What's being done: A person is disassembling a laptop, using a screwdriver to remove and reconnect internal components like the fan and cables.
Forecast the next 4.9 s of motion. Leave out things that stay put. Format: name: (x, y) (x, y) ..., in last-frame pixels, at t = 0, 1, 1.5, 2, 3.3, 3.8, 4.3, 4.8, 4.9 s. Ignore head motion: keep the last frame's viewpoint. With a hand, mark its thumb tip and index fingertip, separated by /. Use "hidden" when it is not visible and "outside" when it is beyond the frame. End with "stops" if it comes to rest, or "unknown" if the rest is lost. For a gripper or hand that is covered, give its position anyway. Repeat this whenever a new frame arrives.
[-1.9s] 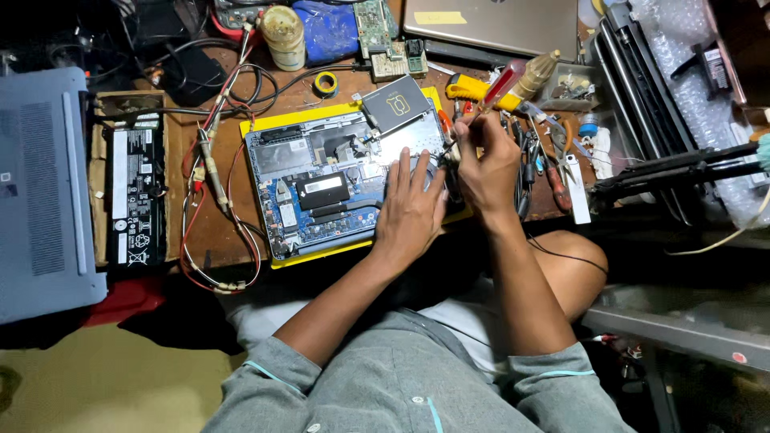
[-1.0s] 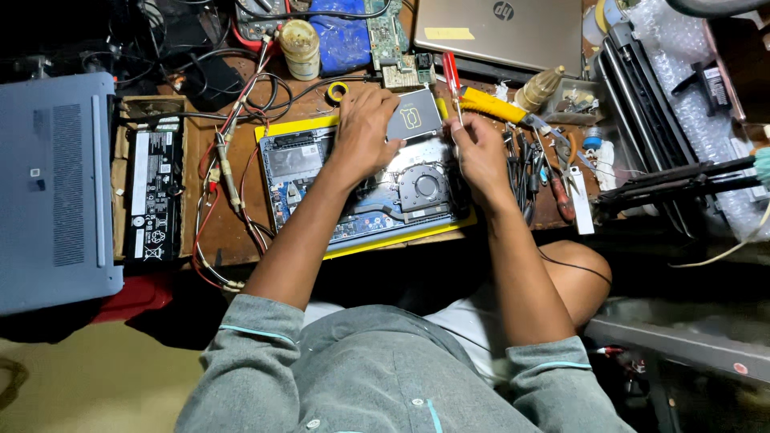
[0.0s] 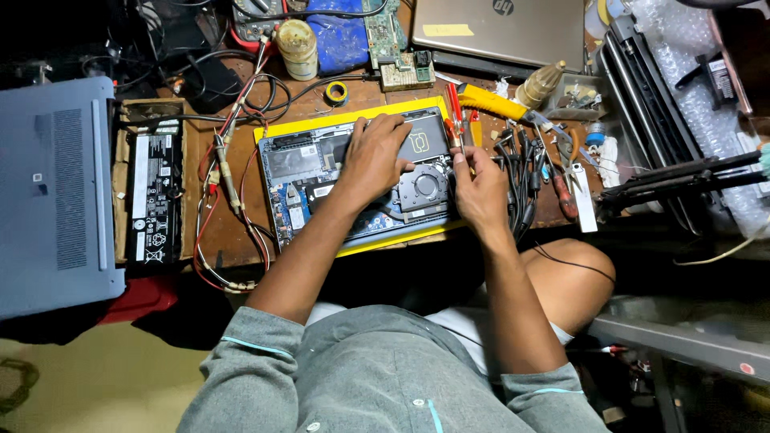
red-handled screwdriver: (458, 127) (458, 128) (499, 106) (497, 111) (451, 131) (481, 128) (394, 167) (324, 169) (329, 166)
left hand: (413, 167)/(411, 129) (415, 163)/(413, 135) (428, 181)/(419, 152) (449, 186)/(430, 156) (378, 157)/(378, 156) (349, 183)/(352, 180) (390, 190)/(390, 185) (332, 181)/(344, 183) (334, 178)/(340, 172)
right hand: (460, 158)/(453, 153) (457, 162)/(450, 155) (490, 139)/(476, 132) (492, 143)/(474, 141) (451, 162)/(443, 163) (480, 164)/(464, 161) (413, 199)/(399, 187) (429, 164)/(423, 158) (417, 180)/(416, 174)

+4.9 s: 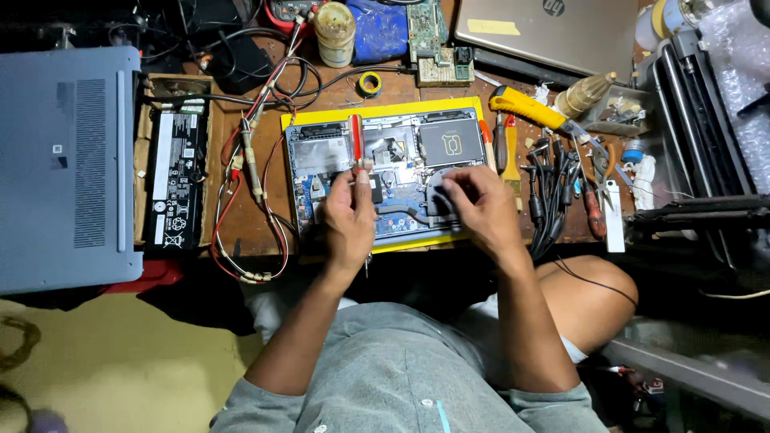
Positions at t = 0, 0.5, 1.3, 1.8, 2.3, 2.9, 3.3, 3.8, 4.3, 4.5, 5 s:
red-handled screwdriver: (359, 164) (391, 161) (387, 166) (387, 167) (387, 167) (387, 167) (418, 165) (499, 138) (476, 138) stops
left hand: (364, 176)/(370, 170) (402, 190)/(408, 176) (396, 194)/(403, 182) (395, 195)/(402, 184) (394, 196)/(401, 184) (394, 195)/(401, 183) (406, 202)/(406, 183) (425, 215)/(419, 192) (419, 220)/(423, 191) (420, 221)/(423, 193) (418, 198)/(416, 186)
right hand: (447, 185)/(447, 178) (420, 191)/(427, 190) (426, 193)/(425, 191) (427, 191)/(426, 188) (425, 192)/(428, 187) (425, 192)/(428, 189) (423, 222)/(419, 202) (480, 187)/(479, 187) (464, 185)/(462, 184) stops

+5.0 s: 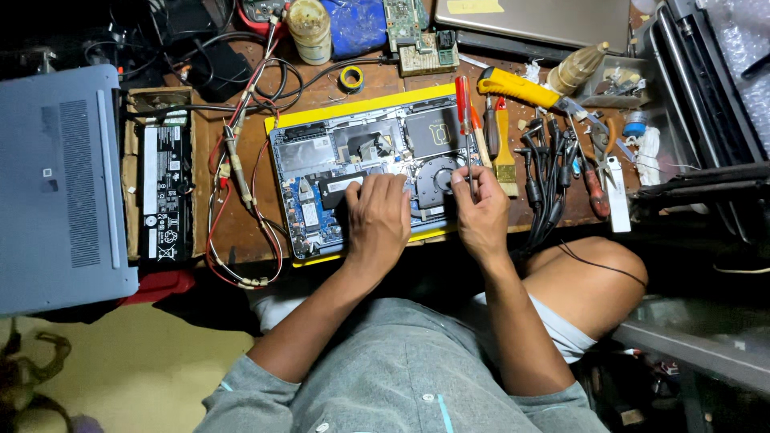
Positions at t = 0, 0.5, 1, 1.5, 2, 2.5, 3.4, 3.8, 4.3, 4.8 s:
red-handled screwdriver: (464, 127) (464, 128) (465, 129) (465, 129) (459, 132) (451, 152) hidden hidden hidden hidden
left hand: (407, 194)/(404, 182) (411, 187)/(407, 185) (406, 189)/(407, 187) (405, 190)/(407, 192) (385, 171)/(392, 166) (382, 155)/(383, 140) (377, 152)/(381, 146) (380, 153)/(378, 146) (389, 185)/(384, 175) (378, 152)/(374, 168)
right hand: (456, 177)/(454, 177) (456, 179)/(455, 178) (457, 178)/(455, 178) (457, 179)/(455, 179) (457, 179)/(451, 177) (466, 200)/(476, 189) (393, 158)/(397, 158) (400, 152)/(406, 153) (389, 154)/(392, 149) (393, 149)/(395, 150)

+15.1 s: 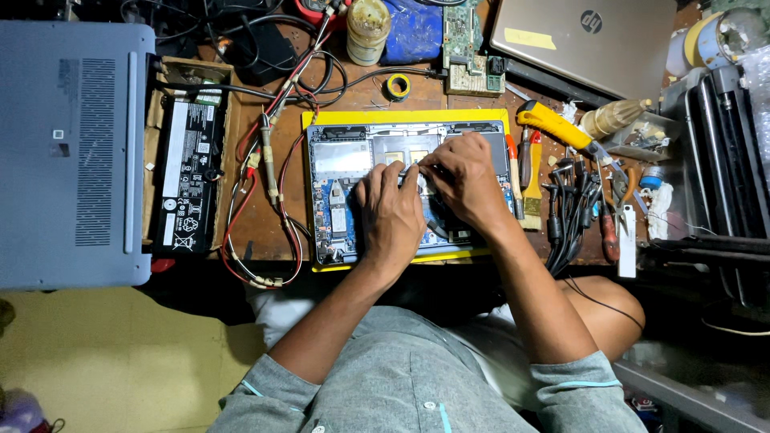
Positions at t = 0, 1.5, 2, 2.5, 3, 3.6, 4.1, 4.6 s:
left hand: (411, 188)/(417, 172) (416, 160)/(414, 164) (407, 183)/(415, 173) (410, 186)/(415, 173) stops

